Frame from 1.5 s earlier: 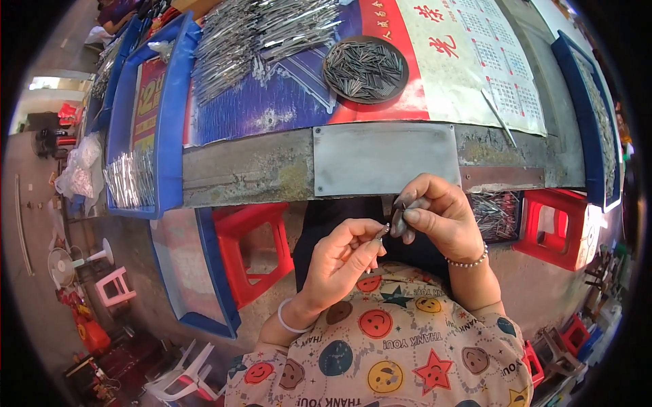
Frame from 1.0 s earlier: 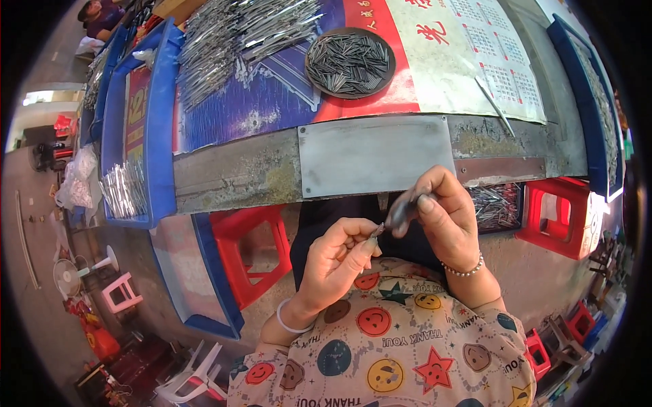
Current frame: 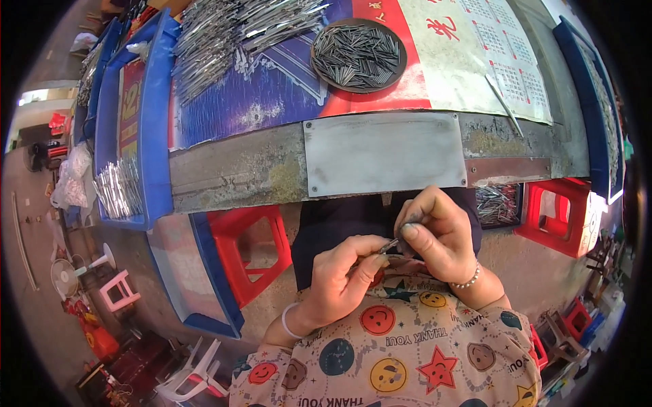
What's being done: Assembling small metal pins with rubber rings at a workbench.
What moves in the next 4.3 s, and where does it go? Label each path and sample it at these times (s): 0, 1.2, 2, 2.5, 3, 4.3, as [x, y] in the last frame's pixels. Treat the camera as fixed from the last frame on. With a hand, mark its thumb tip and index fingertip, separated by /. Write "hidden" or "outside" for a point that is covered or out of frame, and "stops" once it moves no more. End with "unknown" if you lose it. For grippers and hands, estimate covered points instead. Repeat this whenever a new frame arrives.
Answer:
slim silver metal handle: [387, 248] [387, 227] hidden hidden hidden hidden
left hand: [381, 259]/[382, 243] [373, 238]/[375, 222] outside outside [170, 165]/[160, 154] [172, 162]/[165, 156]
right hand: [402, 228]/[408, 222] [402, 213]/[404, 216] [460, 158]/[466, 152] [457, 157]/[462, 153] [473, 133]/[471, 133] [482, 114]/[484, 117]

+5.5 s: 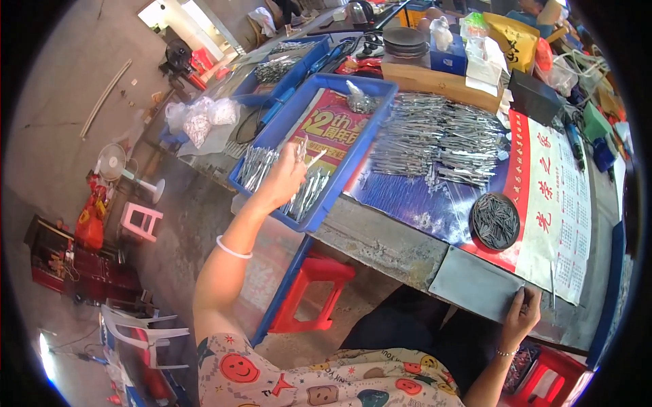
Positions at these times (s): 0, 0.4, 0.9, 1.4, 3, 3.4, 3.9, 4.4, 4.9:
small bunch of silver metal handles: [307, 158] [415, 182] [428, 214] [425, 222] stops
left hand: [301, 165]/[301, 157] [401, 182]/[404, 166] [414, 216]/[424, 204] [414, 210]/[418, 199] [434, 354]/[445, 347] [440, 353]/[451, 343] [443, 350]/[451, 341] [436, 345]/[442, 337] [433, 344]/[439, 337]
right hand: [524, 291]/[523, 293] [522, 292]/[523, 293] [521, 294]/[523, 295] [521, 293]/[522, 295] [511, 232]/[515, 230] [489, 303]/[480, 309] [484, 325]/[472, 321] [469, 333]/[471, 326] [455, 346]/[454, 340]

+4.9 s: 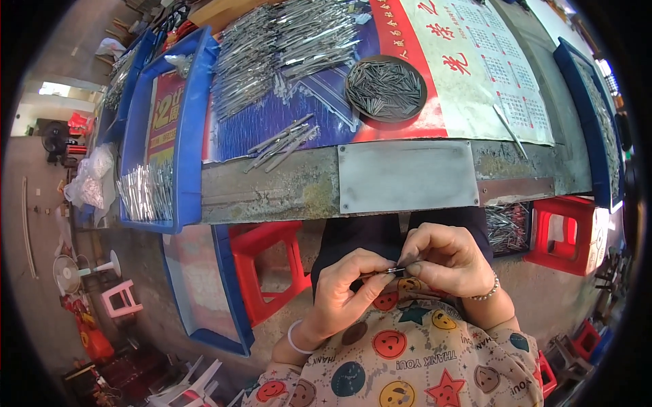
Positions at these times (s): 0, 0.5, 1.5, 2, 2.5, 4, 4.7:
slim silver metal handle: [382, 272] [389, 271] [394, 254] [339, 130] [335, 122] hidden hidden
left hand: [386, 276]/[387, 265] [382, 276]/[383, 266] [391, 260]/[392, 248] [339, 136]/[340, 128] [333, 95]/[348, 101] [280, 145]/[277, 133] [272, 138]/[264, 138]
right hand: [413, 269]/[406, 264] [411, 268]/[408, 259] [407, 254]/[412, 245] [464, 184]/[470, 181] [457, 194]/[468, 186] [458, 184]/[465, 181] [405, 107]/[405, 92]

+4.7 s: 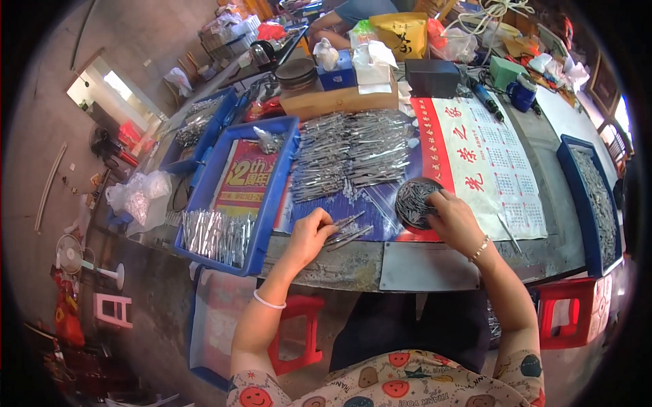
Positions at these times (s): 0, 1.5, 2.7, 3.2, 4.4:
slim silver metal handle: [341, 222] [410, 319] [411, 328] [410, 335] [412, 333]
left hand: [334, 227]/[328, 225] [409, 327]/[411, 318] [409, 334]/[414, 324] [407, 342]/[411, 335] [408, 340]/[412, 328]
right hand: [432, 218]/[434, 207] [447, 246]/[446, 245] [432, 320]/[433, 312] [433, 331]/[433, 323] [425, 329]/[430, 326]

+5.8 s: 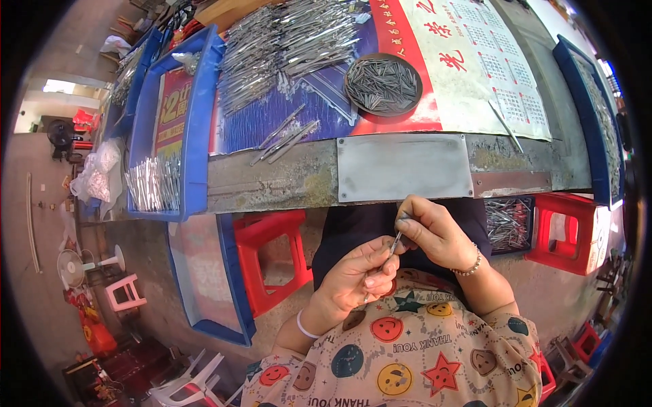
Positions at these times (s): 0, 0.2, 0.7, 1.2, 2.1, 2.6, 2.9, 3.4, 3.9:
slim silver metal handle: [387, 259] [386, 256] [308, 172] hidden hidden hidden hidden hidden hidden
left hand: [383, 246]/[397, 249] [383, 244]/[397, 247] [299, 160]/[310, 151] [248, 9]/[250, 5] [400, 114]/[407, 95] [438, 283]/[447, 273] [446, 291]/[454, 283] [460, 286]/[464, 280] [456, 283]/[461, 278]
right hand: [400, 222]/[403, 228] [398, 220]/[403, 225] [427, 173]/[427, 169] [430, 178]/[431, 169] [427, 164]/[432, 163] [428, 155]/[432, 154] [429, 156]/[433, 154] [433, 157]/[435, 157] [431, 160]/[435, 161]

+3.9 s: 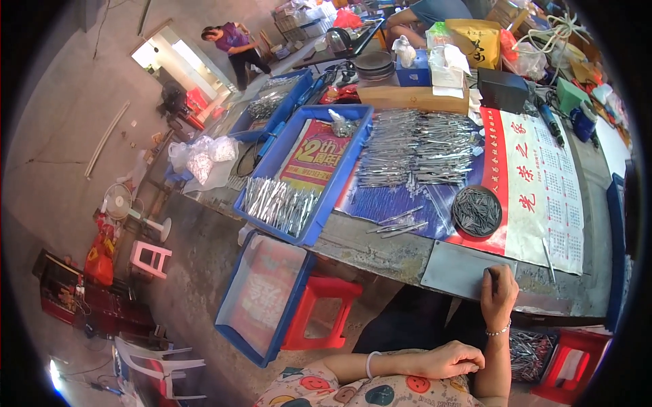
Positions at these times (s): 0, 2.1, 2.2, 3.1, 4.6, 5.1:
left hand: [474, 369]/[479, 367] [474, 371]/[479, 370] [474, 369]/[479, 368] [473, 361]/[483, 362] [393, 213]/[398, 204] [400, 206]/[408, 198]

